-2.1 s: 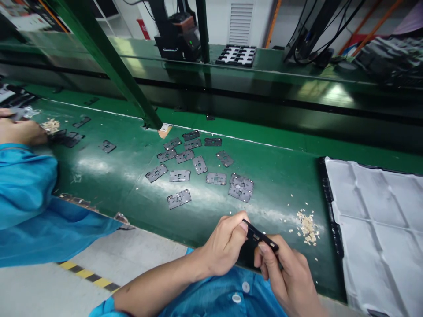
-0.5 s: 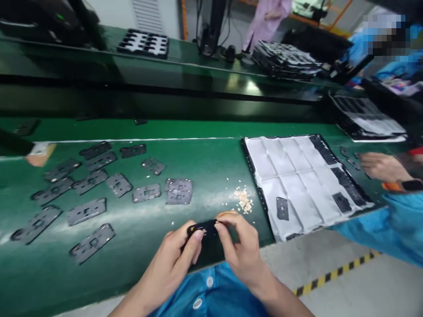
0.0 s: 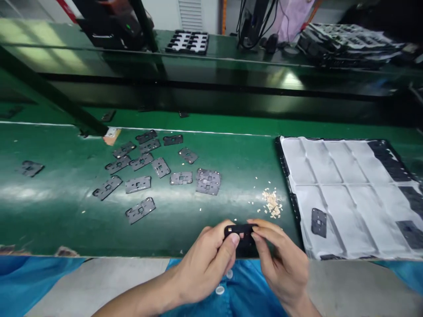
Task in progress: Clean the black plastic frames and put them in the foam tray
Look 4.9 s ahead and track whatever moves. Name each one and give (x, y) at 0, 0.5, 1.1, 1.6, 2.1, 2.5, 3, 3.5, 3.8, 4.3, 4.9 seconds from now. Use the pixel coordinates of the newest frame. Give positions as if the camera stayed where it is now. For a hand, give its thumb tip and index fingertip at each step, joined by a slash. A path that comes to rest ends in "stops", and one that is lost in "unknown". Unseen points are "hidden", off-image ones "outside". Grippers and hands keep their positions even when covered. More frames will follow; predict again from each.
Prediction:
black plastic frame: (241, 233) (240, 234) (231, 231) (219, 231) (218, 234) (219, 233) (218, 236) (215, 235) (214, 236) (211, 237) (205, 194)
left hand: (239, 232)/(232, 257) (237, 232)/(231, 256) (221, 224)/(219, 246) (209, 219)/(217, 231) (206, 219)/(214, 234) (204, 224)/(215, 237) (204, 232)/(213, 242) (204, 225)/(211, 241) (203, 225)/(207, 242) (201, 223)/(202, 239) (202, 190)/(194, 200)
right hand: (258, 235)/(251, 232) (258, 236)/(250, 237) (255, 228)/(257, 215) (232, 234)/(225, 223) (229, 240)/(222, 226) (229, 228)/(223, 224) (231, 227)/(224, 230) (227, 230)/(221, 226) (227, 231)/(223, 226) (221, 236)/(215, 225) (321, 213)/(329, 206)

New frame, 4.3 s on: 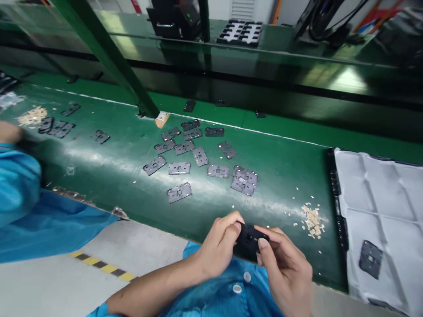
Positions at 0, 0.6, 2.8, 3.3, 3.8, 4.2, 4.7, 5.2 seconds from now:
black plastic frame: (251, 240) (243, 193) stops
black plastic frame: (371, 259) (369, 259) (109, 154) (113, 152) stops
black plastic frame: (227, 149) (227, 149) (227, 149) (227, 149) (229, 150) (311, 194) (335, 229) (307, 236)
left hand: (238, 221)/(237, 238) (238, 188)/(230, 196) (108, 150)/(102, 152) (210, 141)/(214, 142) (224, 151)/(227, 147) (306, 194)/(290, 193) (284, 215)/(288, 213) (302, 236)/(285, 239)
right hand: (260, 241)/(254, 228) (375, 249)/(385, 243) (267, 258)/(258, 233) unknown

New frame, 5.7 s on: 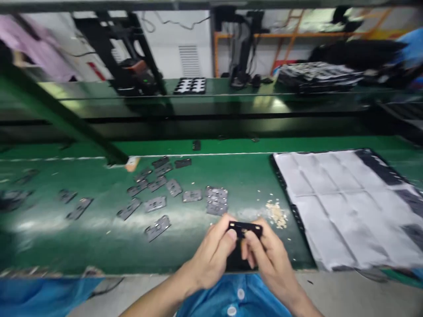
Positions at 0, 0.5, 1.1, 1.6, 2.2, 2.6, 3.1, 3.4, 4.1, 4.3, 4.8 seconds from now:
black plastic frame: (245, 231) (234, 234) (237, 233) (237, 234) (238, 233) (240, 229) (236, 225) (236, 227) (235, 230) stops
left hand: (233, 226)/(237, 239) (223, 224)/(225, 241) (225, 225)/(228, 241) (225, 224)/(227, 241) (227, 225)/(229, 240) (229, 231)/(230, 240) (231, 224)/(230, 240) (231, 228)/(231, 245) (232, 229)/(230, 248) stops
right hand: (246, 230)/(245, 242) (237, 240)/(236, 249) (240, 239)/(241, 252) (240, 240)/(239, 250) (241, 238)/(240, 249) (244, 231)/(245, 243) (253, 228)/(251, 225) (255, 231)/(248, 227) (256, 233)/(248, 230) (256, 233)/(247, 231) (258, 234)/(250, 233)

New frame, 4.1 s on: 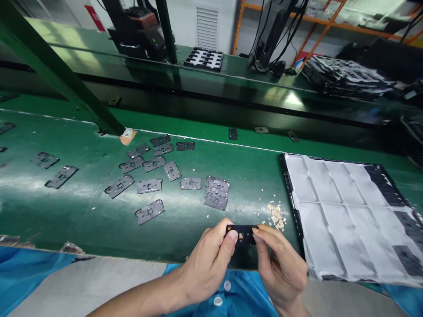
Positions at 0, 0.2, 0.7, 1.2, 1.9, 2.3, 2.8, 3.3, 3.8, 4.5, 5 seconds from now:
black plastic frame: (242, 234) (242, 235) (244, 236) (243, 235) (243, 235) (243, 234) (243, 235) (235, 229) (237, 233) (234, 236) (238, 239)
left hand: (237, 230)/(231, 249) (236, 229)/(231, 249) (239, 232)/(232, 252) (238, 232)/(232, 251) (238, 231)/(233, 251) (237, 229)/(232, 248) (237, 231)/(232, 250) (229, 224)/(225, 241) (226, 223)/(224, 241) (222, 221)/(218, 242) (226, 230)/(224, 248)
right hand: (260, 238)/(254, 235) (260, 237)/(253, 235) (261, 239)/(256, 237) (261, 239)/(256, 235) (260, 237)/(254, 235) (260, 237)/(257, 235) (259, 236)/(253, 234) (265, 239)/(263, 238) (246, 241)/(242, 229) (243, 248)/(236, 233) (247, 237)/(243, 229)

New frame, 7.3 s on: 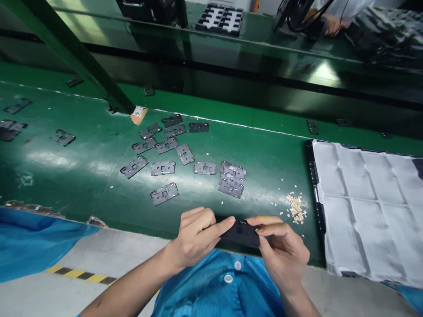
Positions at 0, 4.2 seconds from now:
black plastic frame: (205, 168) (256, 217)
right hand: (258, 230)/(260, 236) (270, 231)/(265, 218)

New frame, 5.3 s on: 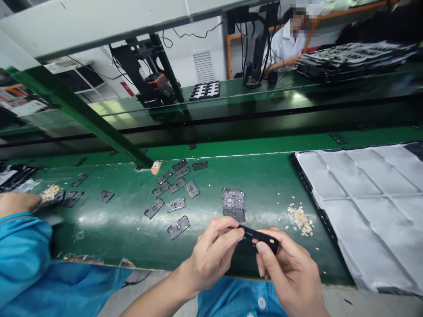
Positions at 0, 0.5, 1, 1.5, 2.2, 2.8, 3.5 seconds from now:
left hand: (231, 236)/(243, 232) (232, 233)/(243, 233) (233, 234)/(243, 233) (232, 234)/(242, 232) (236, 229)/(241, 232) (231, 233)/(237, 240) (257, 234)/(258, 249)
right hand: (260, 242)/(252, 234) (258, 242)/(251, 235) (259, 242)/(252, 235) (259, 242)/(250, 236) (256, 242)/(249, 234) (262, 233)/(256, 232) (268, 240)/(266, 230)

